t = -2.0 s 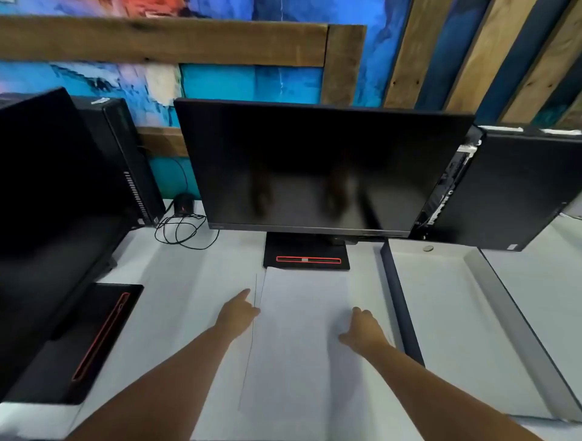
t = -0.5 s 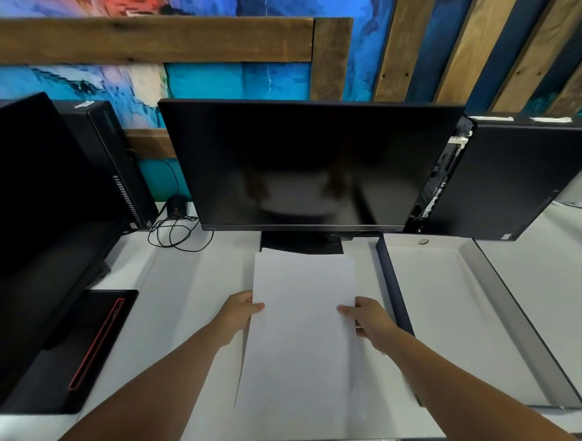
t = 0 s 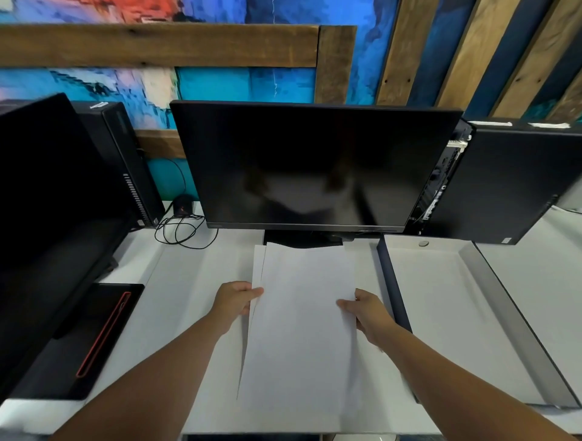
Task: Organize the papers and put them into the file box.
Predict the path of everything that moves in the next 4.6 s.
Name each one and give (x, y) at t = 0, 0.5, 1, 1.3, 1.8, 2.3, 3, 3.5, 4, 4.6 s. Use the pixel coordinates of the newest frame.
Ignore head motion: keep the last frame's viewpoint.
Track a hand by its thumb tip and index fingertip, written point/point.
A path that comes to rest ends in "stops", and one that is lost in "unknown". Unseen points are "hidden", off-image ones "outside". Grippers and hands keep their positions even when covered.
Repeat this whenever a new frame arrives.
stack of white paper: (301, 323) (302, 313) (306, 297) (307, 300) (307, 315) (307, 316) (314, 307) (313, 299) (311, 292) (307, 319)
left hand: (263, 292)/(255, 295) (265, 287)/(269, 282) (278, 281)/(272, 270) (277, 281)/(274, 268) (275, 282)/(272, 265) (280, 281)/(275, 265) (289, 281)/(281, 262) (287, 279)/(280, 262) (285, 273)/(278, 260) (271, 307)/(272, 296)
right hand: (337, 305)/(338, 304) (335, 294)/(333, 286) (340, 288)/(338, 275) (335, 288)/(335, 278) (337, 279)/(338, 267) (362, 246)/(356, 276) (344, 263)/(347, 251) (343, 264)/(346, 251) (337, 272)/(340, 265) (332, 282)/(333, 277)

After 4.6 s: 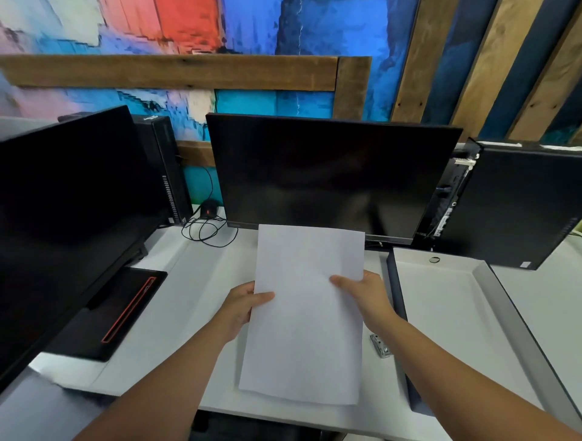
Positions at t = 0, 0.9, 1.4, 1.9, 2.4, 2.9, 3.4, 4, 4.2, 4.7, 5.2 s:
stack of white paper: (306, 311) (306, 334) (300, 333) (301, 334) (302, 334) (301, 328) (306, 315) (310, 299) (311, 298) (311, 302) (321, 304)
left hand: (274, 296)/(276, 287) (258, 315)/(256, 318) (257, 319)/(260, 319) (269, 318)/(266, 319) (270, 319)/(269, 320) (268, 304)/(268, 300) (271, 296)/(272, 289) (280, 278)/(281, 268) (282, 275)/(283, 263) (288, 279)/(285, 266) (284, 246)/(284, 240)
right hand: (331, 278)/(333, 274) (327, 307)/(328, 301) (322, 306)/(322, 300) (322, 308)/(323, 302) (323, 309)/(324, 304) (326, 304)/(329, 296) (341, 291)/(341, 280) (336, 272)/(340, 263) (337, 273)/(341, 263) (334, 287)/(339, 277) (331, 275)/(334, 267)

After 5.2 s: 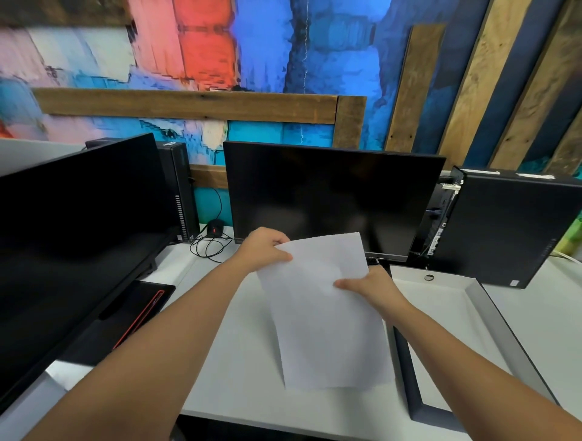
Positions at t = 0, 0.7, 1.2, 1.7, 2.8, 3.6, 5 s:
stack of white paper: (325, 311) (312, 314) (313, 322) (312, 327) (317, 322) (306, 310) (311, 311)
left hand: (291, 257)/(292, 252) (270, 282)/(270, 280) (259, 303)/(260, 296) (267, 306)/(265, 297) (262, 291)/(262, 283) (277, 286)/(280, 281) (292, 294)/(287, 282)
right hand: (334, 283)/(337, 277) (368, 319)/(373, 319) (362, 310)/(361, 299) (361, 316)/(359, 305) (357, 306)/(360, 301) (367, 294)/(370, 296) (357, 262)/(355, 269)

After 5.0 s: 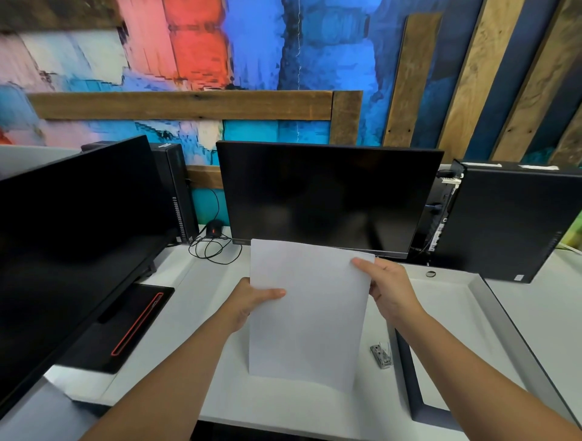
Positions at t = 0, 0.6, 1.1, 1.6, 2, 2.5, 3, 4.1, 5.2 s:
stack of white paper: (307, 312) (305, 312) (309, 309) (312, 311) (313, 310) (310, 308) (307, 325) (300, 316) (296, 319)
small metal hole punch: (381, 356) (381, 356) (381, 356) (381, 356) (381, 356) (381, 356) (381, 356) (367, 334) (303, 224)
right hand: (353, 262)/(350, 268) (361, 256)/(353, 254) (340, 279)/(339, 271) (334, 297)/(337, 288) (334, 297)/(338, 289) (329, 297)/(334, 288) (339, 291)/(338, 288) (363, 338)/(365, 341) (302, 218)/(308, 221)

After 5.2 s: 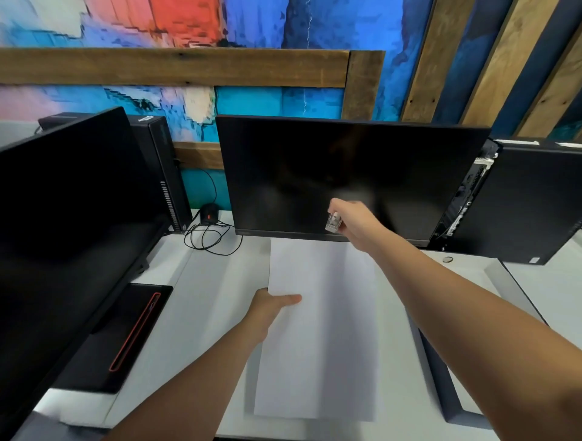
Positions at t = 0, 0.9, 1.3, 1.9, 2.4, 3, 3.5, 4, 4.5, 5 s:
small metal hole punch: (334, 222) (286, 230) (280, 241) (285, 247) (286, 245) (310, 235) (317, 244) (316, 246) (317, 248) (342, 243)
right hand: (325, 210)/(329, 212) (287, 201)/(285, 220) (279, 210)/(280, 234) (286, 208)/(288, 240) (279, 213)/(289, 241) (309, 204)/(315, 231) (313, 210)/(320, 238) (309, 210)/(319, 242) (303, 214)/(321, 241) (333, 208)/(349, 241)

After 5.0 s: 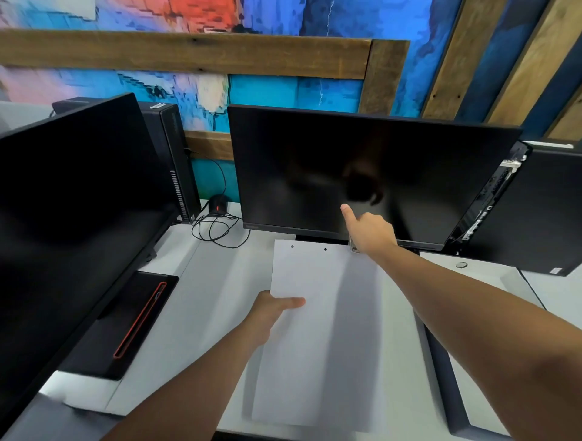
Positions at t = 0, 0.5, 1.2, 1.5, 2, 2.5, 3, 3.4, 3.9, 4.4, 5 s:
stack of white paper: (321, 327) (321, 330) (323, 331) (322, 333) (320, 332) (329, 327) (331, 326) (332, 322) (333, 303) (337, 310) (342, 316)
small metal hole punch: (353, 245) (360, 251) (364, 252) (370, 251) (395, 273) (403, 337) stops
left hand: (306, 303)/(304, 293) (305, 303)/(303, 294) (308, 304)/(305, 294) (306, 306)/(305, 296) (304, 306)/(303, 295) (313, 300)/(310, 291) (315, 300)/(311, 290) (316, 297)/(312, 288) (312, 289)/(307, 276) (313, 303)/(309, 287) (315, 283)/(315, 271)
right hand: (345, 207)/(359, 242) (351, 210)/(365, 247) (354, 218)/(366, 247) (363, 217)/(371, 247) (387, 260)/(392, 267) (394, 327)/(394, 326) (398, 314)/(402, 318) (400, 263)/(369, 282) (364, 290)/(362, 281) (366, 298)/(369, 284) (417, 259)/(402, 261)

